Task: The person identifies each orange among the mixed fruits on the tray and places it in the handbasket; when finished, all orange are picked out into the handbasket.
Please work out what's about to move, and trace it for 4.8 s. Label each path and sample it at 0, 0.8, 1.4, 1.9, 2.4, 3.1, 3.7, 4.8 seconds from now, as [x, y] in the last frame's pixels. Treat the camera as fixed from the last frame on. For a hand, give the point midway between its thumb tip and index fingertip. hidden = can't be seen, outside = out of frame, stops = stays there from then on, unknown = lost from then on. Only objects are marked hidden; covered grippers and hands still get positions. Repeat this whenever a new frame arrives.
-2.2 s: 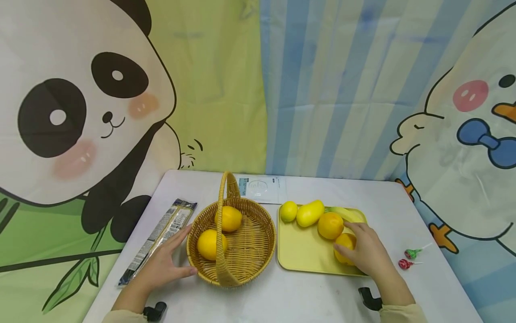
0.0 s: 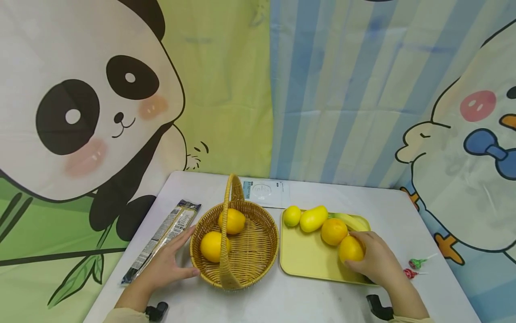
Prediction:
orange: [351, 251] [345, 239] [335, 229] [325, 220] [310, 212] [282, 208] [259, 211] [252, 226]
right hand: [346, 250] [339, 235] [329, 225] [319, 218] [304, 212] [275, 208] [252, 212] [245, 227]

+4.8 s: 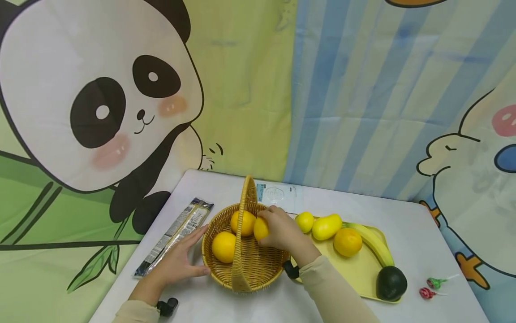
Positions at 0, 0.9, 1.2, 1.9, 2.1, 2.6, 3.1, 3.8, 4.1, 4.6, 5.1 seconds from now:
right hand: [256, 229] [257, 237] [256, 237] [255, 230] [255, 223] [271, 214] [303, 204] [336, 212] [343, 219] [343, 228] [342, 235]

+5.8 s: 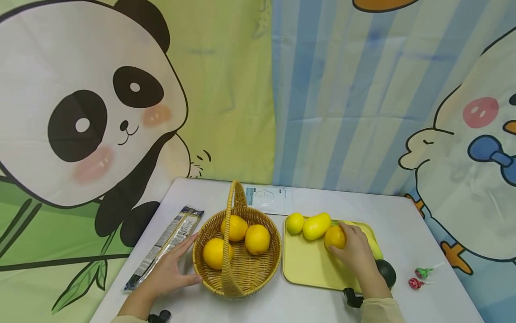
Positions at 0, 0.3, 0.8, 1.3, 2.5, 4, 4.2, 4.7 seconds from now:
orange: [336, 239] [336, 240] [337, 235] [336, 224] [307, 205] [260, 215] [254, 218] [244, 230]
right hand: [334, 236] [334, 237] [335, 232] [334, 218] [305, 202] [256, 212] [250, 216] [240, 227]

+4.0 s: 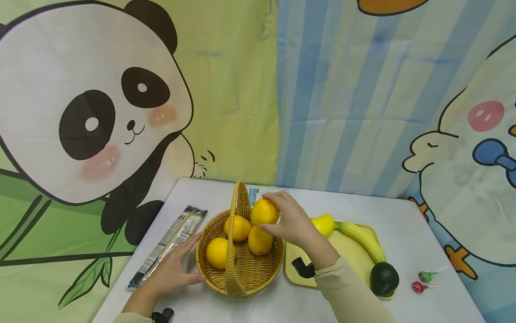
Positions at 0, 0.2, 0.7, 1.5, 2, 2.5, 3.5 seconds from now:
orange: [264, 214] [259, 217] [250, 228] [243, 245] [241, 257] [238, 261] [238, 267]
right hand: [259, 212] [253, 216] [243, 227] [237, 246] [237, 258] [235, 264] [235, 269]

